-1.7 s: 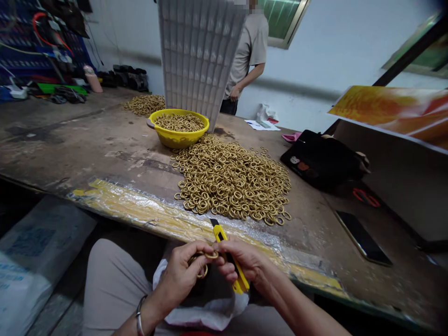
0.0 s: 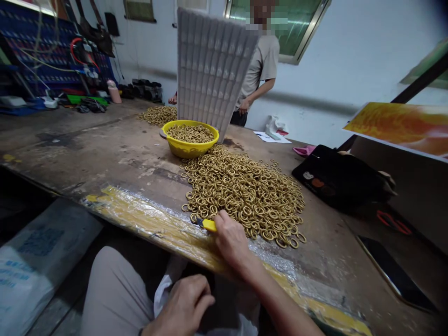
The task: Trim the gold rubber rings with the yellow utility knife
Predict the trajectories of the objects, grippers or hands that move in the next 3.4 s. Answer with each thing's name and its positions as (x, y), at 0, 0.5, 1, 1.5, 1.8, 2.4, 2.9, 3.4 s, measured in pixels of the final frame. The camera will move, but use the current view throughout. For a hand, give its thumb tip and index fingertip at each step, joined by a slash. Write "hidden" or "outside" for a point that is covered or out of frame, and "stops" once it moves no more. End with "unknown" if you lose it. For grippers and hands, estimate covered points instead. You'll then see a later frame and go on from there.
yellow utility knife: (211, 226) (238, 259) (233, 268) (238, 242) (214, 234) (241, 237) (245, 260) (233, 270)
gold rubber ring: hidden (220, 260) (215, 259) (232, 301) (218, 283) hidden hidden hidden
gold rubber ring: hidden hidden hidden hidden hidden (222, 243) (224, 256) hidden
left hand: (208, 296)/(209, 303) (212, 269)/(218, 265) (216, 265)/(213, 273) (230, 304)/(220, 323) (224, 292)/(214, 300) (210, 241)/(210, 238) (225, 260)/(224, 268) (224, 265)/(222, 274)
right hand: (221, 227)/(215, 228) (220, 250)/(227, 256) (229, 268)/(231, 275) (246, 250)/(239, 250) (218, 230)/(213, 231) (226, 236)/(223, 243) (232, 256)/(225, 259) (244, 278)/(227, 265)

